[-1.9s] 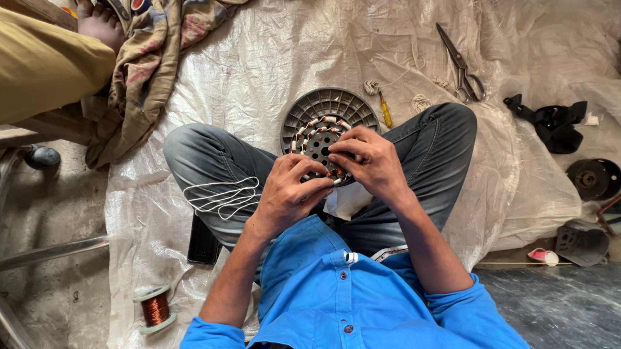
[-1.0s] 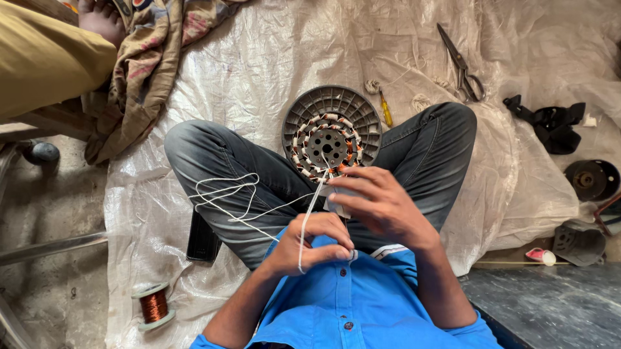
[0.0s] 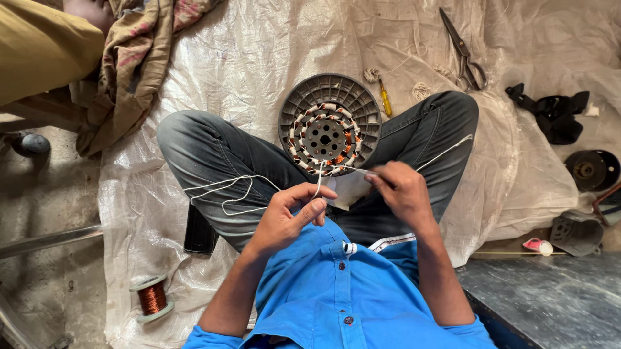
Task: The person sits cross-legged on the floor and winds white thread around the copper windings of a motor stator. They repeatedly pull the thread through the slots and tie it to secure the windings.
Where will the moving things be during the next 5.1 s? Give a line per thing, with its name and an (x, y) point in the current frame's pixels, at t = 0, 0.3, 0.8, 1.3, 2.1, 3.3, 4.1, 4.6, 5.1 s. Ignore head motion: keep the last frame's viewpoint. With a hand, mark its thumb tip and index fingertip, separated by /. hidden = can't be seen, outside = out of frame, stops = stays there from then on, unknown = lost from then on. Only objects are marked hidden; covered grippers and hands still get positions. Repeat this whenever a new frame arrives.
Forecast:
long white thread: (318, 184) (337, 165) (322, 184) (325, 169) (320, 171) (335, 165) (327, 151) (323, 145) (346, 166)
left hand: (323, 205)/(332, 199) (309, 199)/(319, 193) (329, 210)/(338, 208) (324, 216)/(332, 212) (309, 189)/(330, 182) (325, 179)/(328, 163) (328, 178)/(325, 158) stops
right hand: (368, 184)/(372, 170) (597, 143)/(585, 144) (393, 185)/(391, 186) (364, 189)/(370, 171) (331, 185)/(325, 170) (333, 183)/(337, 176) (329, 158)/(333, 154) (329, 144)/(332, 138) (394, 183)/(391, 182)

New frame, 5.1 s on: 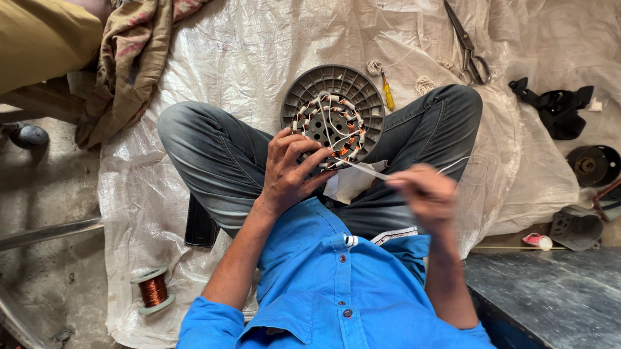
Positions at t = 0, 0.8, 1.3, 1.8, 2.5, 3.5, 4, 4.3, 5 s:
long white thread: (349, 163) (338, 204) (335, 199) (332, 191) (366, 197) (373, 201) (377, 216) (347, 215) (339, 207)
left hand: (332, 174)/(331, 152) (332, 175)/(330, 154) (331, 177)/(330, 158) (330, 178)/(329, 158) (359, 267)/(382, 260) (349, 232)/(350, 201) (336, 227)/(336, 216) (319, 242)/(318, 228) (340, 250)/(344, 210)
right hand: (397, 180)/(394, 179) (342, 240)/(342, 225) (324, 211)/(326, 214) (327, 217)/(329, 220) (320, 223)/(322, 219) (380, 224)/(382, 212) (496, 220)/(474, 223) (393, 202)/(395, 195) (338, 236)/(338, 225)

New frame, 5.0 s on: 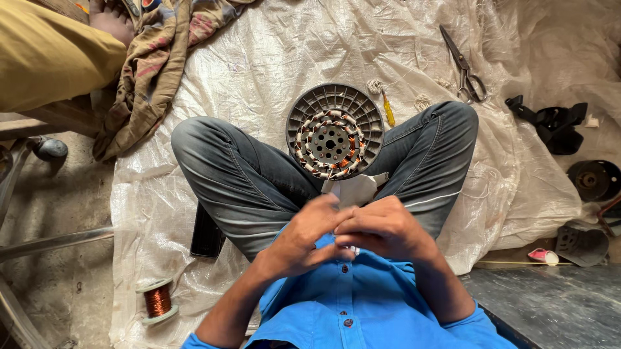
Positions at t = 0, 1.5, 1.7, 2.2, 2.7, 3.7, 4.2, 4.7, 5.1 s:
long white thread: (344, 213) (273, 189) (280, 194) (260, 189) (261, 190) (251, 203) stops
left hand: (345, 256)/(349, 216) (351, 231)/(355, 197) (285, 212)/(298, 216) (343, 224)/(334, 188) (326, 198)/(327, 188) (333, 198)/(331, 187) (338, 188)/(332, 188) (329, 185)/(321, 171) (323, 182)/(321, 172)
right hand: (343, 242)/(343, 231) (354, 222)/(356, 212) (384, 193)/(386, 184) (367, 217)/(366, 205) (388, 167)/(390, 164) (349, 195)/(345, 181) (355, 185)/(362, 179) (356, 147)/(360, 142) (350, 144)/(352, 138)

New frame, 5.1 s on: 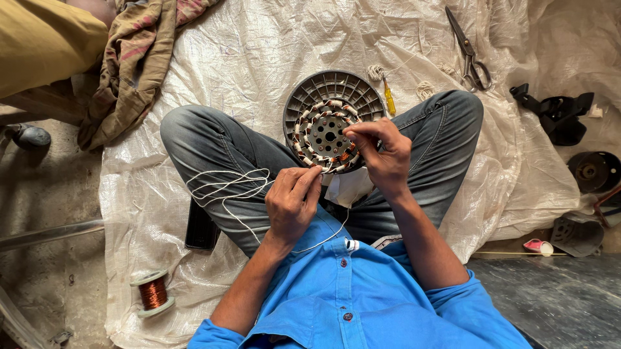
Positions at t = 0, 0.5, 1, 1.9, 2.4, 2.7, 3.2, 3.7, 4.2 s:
long white thread: (247, 197) (248, 198) (251, 193) (263, 193) (307, 180) (314, 174) (323, 177) (336, 164) (360, 163)
left hand: (320, 176)/(319, 167) (332, 178)/(330, 163) (336, 194)/(338, 181) (336, 213)/(348, 206) (300, 186)/(317, 195) (308, 192)/(319, 198) (322, 199)/(329, 202) (320, 201)/(326, 202) (317, 203)/(325, 203)
right hand: (348, 137)/(351, 131) (335, 141)/(337, 132) (329, 194)/(332, 181) (408, 188)/(393, 180) (396, 165)/(411, 141) (450, 170)/(433, 167) (375, 189)/(381, 171) (422, 160)/(436, 145) (538, 137)/(564, 132)

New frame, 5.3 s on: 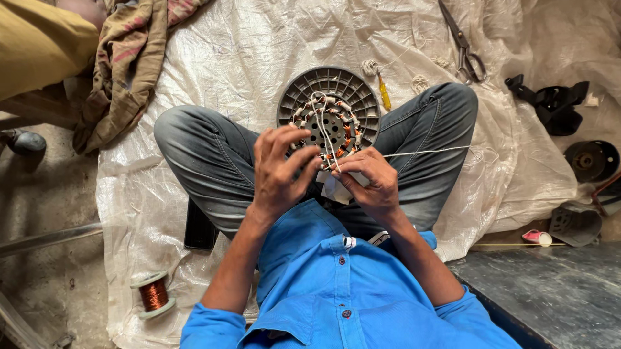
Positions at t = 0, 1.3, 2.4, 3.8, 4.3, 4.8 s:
long white thread: (333, 155) (342, 153) (343, 208) (331, 233) (360, 206) (360, 198)
left hand: (319, 160)/(312, 148) (329, 168)/(324, 146) (331, 172)/(328, 151) (330, 210)/(333, 198) (327, 211)/(326, 205) (319, 211)/(313, 199)
right hand: (335, 174)/(340, 169) (349, 159)/(372, 134) (333, 221)/(329, 206) (331, 253)/(336, 235) (404, 210)/(387, 212) (415, 194)/(412, 191)

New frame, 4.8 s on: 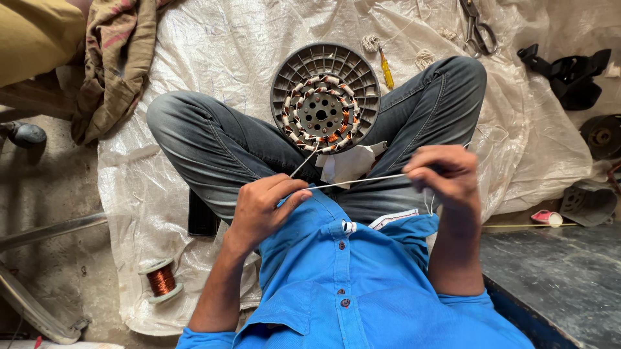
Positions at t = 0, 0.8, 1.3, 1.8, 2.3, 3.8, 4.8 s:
long white thread: (354, 181) (291, 180) (272, 175) (240, 165) (229, 155) (229, 158) (219, 160)
left hand: (312, 195)/(307, 184) (207, 172)/(194, 159) (203, 186)/(222, 188) (320, 175)/(320, 162) (320, 188)/(309, 145) (319, 178)/(318, 164) (314, 157)/(300, 145)
right hand: (411, 175)/(409, 172) (420, 171)/(423, 164) (377, 160)/(381, 153) (334, 173)/(337, 163) (334, 170)/(338, 162) (366, 148)/(358, 130) (352, 139)/(354, 136)

